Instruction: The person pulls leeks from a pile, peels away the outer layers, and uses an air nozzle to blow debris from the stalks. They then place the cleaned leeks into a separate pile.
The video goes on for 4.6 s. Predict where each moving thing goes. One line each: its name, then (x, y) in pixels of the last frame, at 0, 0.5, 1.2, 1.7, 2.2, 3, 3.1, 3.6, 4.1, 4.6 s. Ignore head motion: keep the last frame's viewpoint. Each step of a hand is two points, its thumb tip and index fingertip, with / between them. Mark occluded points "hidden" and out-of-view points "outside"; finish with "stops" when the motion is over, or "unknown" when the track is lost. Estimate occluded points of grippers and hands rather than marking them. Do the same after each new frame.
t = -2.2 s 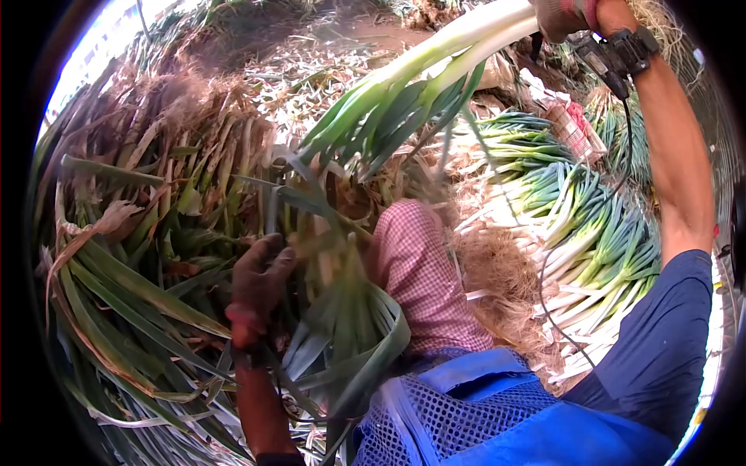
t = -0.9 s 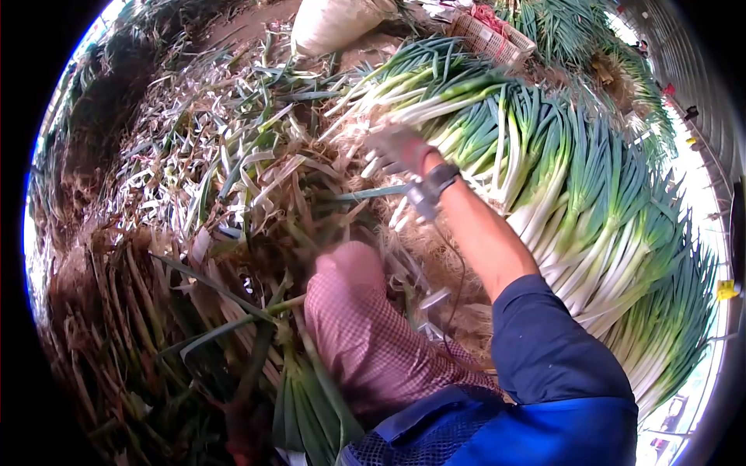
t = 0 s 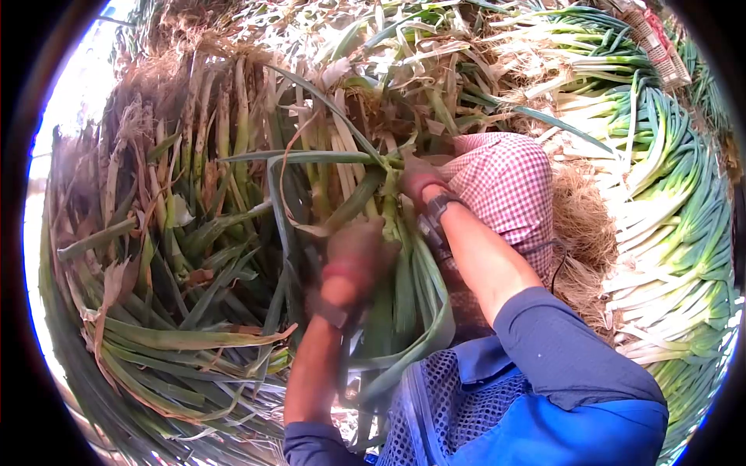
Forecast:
bunch of thick leeks: (394, 210) (405, 218) (388, 229) (391, 223) (391, 214) (367, 188) (362, 193) (347, 205) (239, 338) (248, 306)
left hand: (395, 243)/(378, 225) (399, 199)/(393, 172) (349, 240)/(342, 235) (344, 176)/(333, 183) (365, 174)/(347, 180) (113, 250)/(116, 241) (87, 273)/(87, 260) unknown
right hand: (399, 173)/(403, 152) (329, 233)/(326, 224) (390, 185)/(403, 184) (382, 185)/(389, 194) (386, 177)/(380, 187) (379, 90)/(367, 92) (373, 84)/(367, 88) (393, 76)/(387, 84) (173, 352)/(191, 316) (247, 372)/(216, 319)

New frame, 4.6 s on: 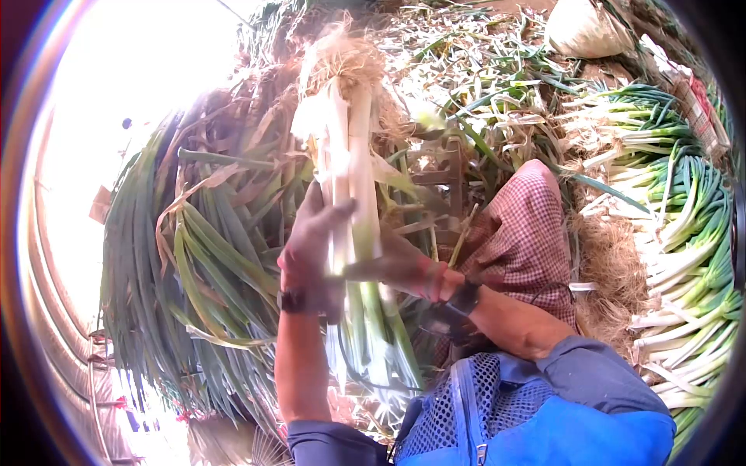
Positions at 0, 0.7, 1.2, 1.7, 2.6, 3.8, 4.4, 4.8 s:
bunch of thick leeks: (356, 239) (361, 236) (367, 247) (357, 266) (350, 282) (375, 284) (416, 291) (425, 298)
left hand: (360, 202)/(356, 174) (378, 233)/(347, 211) (393, 258)/(358, 232) (377, 276)/(365, 245) (369, 302)/(363, 276) (387, 302)/(387, 275) (437, 293)/(416, 277) (439, 296)/(420, 276)
right hand: (344, 268)/(339, 225) (367, 293)/(360, 270) (393, 206)/(396, 190) (420, 142)/(417, 129) (388, 181)/(371, 145) (421, 182)/(421, 182) (428, 231)/(435, 205) (451, 161)/(443, 140)

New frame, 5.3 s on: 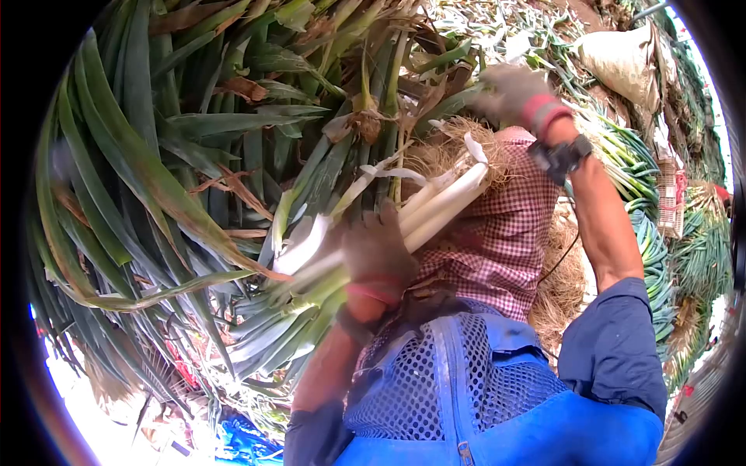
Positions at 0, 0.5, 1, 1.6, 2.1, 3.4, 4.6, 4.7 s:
bunch of thick leeks: (385, 242) (386, 244) (391, 244) (393, 243) (366, 249) (358, 264) (660, 125) (652, 131)
left hand: (400, 244)/(386, 200) (397, 237)/(388, 210) (397, 241)/(389, 209) (395, 239)/(384, 201) (397, 239)/(380, 211) (405, 264)/(391, 214) (689, 126)/(682, 114) (676, 126)/(668, 112)
right hand: (475, 95)/(490, 88) (521, 70)/(532, 70) (505, 98)/(515, 99) (520, 88)/(530, 86) (421, 229)/(384, 190) (440, 252)/(428, 213) (686, 256)/(684, 231) (675, 252)/(672, 240)

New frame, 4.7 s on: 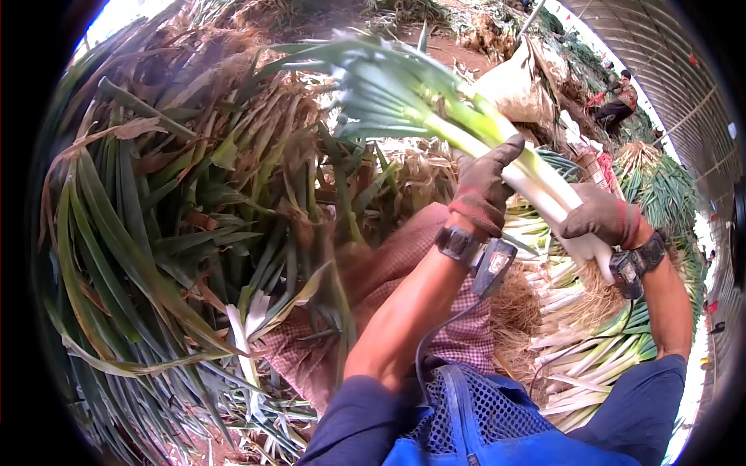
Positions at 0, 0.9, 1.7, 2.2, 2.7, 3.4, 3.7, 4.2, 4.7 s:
bunch of thick leeks: (504, 149) (609, 182) (580, 235) hidden hidden hidden hidden hidden hidden
pair of thin leeks: hidden hidden hidden (338, 256) (336, 243) (335, 245) (373, 258) (379, 263) (378, 268)
left hand: (514, 132)/(507, 126) (620, 171)/(610, 151) (354, 246)/(351, 243) (314, 235)/(301, 230) (309, 234)/(288, 221) (345, 271)/(338, 261) (315, 232)/(302, 221) (330, 254)/(305, 230) (363, 262)/(327, 261)
right hand: (564, 225)/(560, 219) (608, 214)/(597, 214) (450, 166)/(447, 171) (341, 242)/(349, 242) (331, 230)/(335, 232) (337, 218)/(334, 225) (382, 201)/(373, 205) (390, 206)/(377, 209) (390, 208)/(379, 210)

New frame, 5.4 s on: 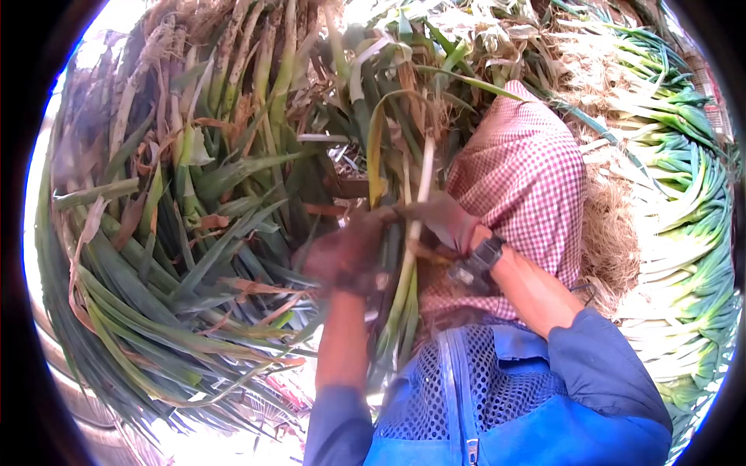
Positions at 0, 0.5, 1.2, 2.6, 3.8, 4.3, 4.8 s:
pair of thin leeks: (413, 239) (421, 133) (374, 182) (312, 313) (323, 314) (322, 301) (346, 301)
left hand: (394, 215)/(397, 209) outside (360, 196)/(376, 198) (302, 347)/(327, 323) (336, 332)/(344, 315) (317, 308)/(333, 289) (332, 293)/(342, 284)
right hand: (401, 212)/(398, 211) (410, 87)/(394, 47) (377, 138)/(360, 127) (327, 194)/(321, 116) (313, 185)/(301, 136) (343, 339)/(329, 282) (437, 37)/(461, 2)

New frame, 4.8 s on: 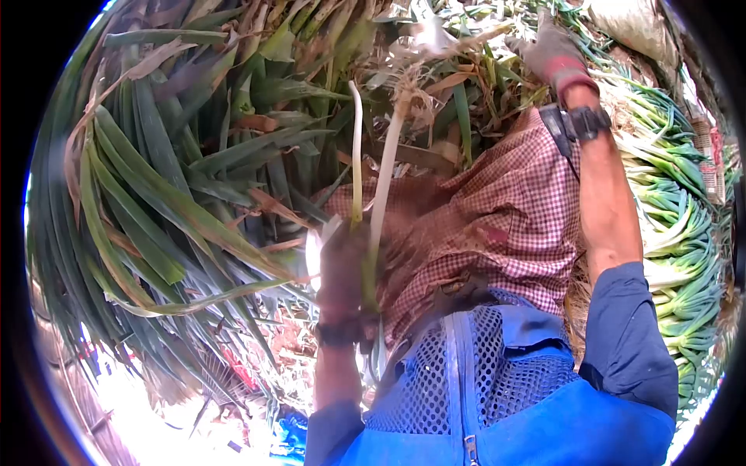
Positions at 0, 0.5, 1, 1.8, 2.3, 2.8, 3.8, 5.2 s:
pair of thin leeks: (368, 239) (475, 211) (706, 119) (677, 230) (677, 230) hidden hidden hidden
long loose leek leaf: (603, 162) (603, 162) (603, 162) (603, 162) (574, 125) (573, 80) hidden hidden
air nozzle gun: hidden hidden hidden hidden hidden (525, 211) (471, 126) hidden
left hand: (356, 227)/(368, 221) (419, 263)/(417, 239) (385, 175)/(378, 144) (401, 217)/(403, 210) (426, 219)/(424, 216) (432, 224)/(432, 221) unknown
right hand: (508, 37)/(528, 21) (518, 182)/(518, 174) (719, 199)/(714, 200) (633, 200)/(636, 200) (589, 156)/(584, 153) (543, 187)/(546, 193) (515, 170)/(503, 169) (345, 257)/(341, 224)

